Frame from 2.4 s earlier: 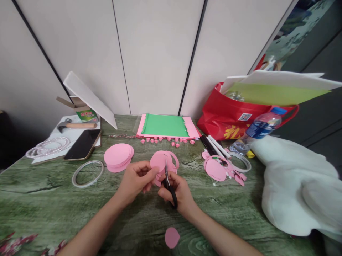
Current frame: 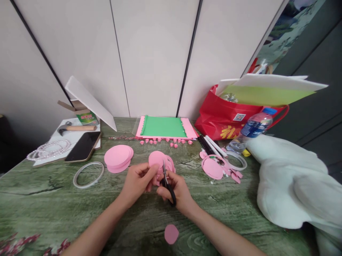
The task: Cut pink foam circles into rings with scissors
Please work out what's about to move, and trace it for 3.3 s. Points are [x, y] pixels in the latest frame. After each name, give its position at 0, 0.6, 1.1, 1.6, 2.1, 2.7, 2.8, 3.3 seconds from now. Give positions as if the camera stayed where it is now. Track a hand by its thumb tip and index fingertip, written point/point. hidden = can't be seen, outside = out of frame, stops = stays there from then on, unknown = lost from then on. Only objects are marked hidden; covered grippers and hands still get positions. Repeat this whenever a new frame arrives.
left hand: [159, 166]/[154, 182] [158, 168]/[154, 183] [155, 166]/[151, 180] [150, 162]/[152, 173] [158, 168]/[155, 183] [161, 170]/[156, 187] [161, 169]/[156, 187] [158, 168]/[153, 185]

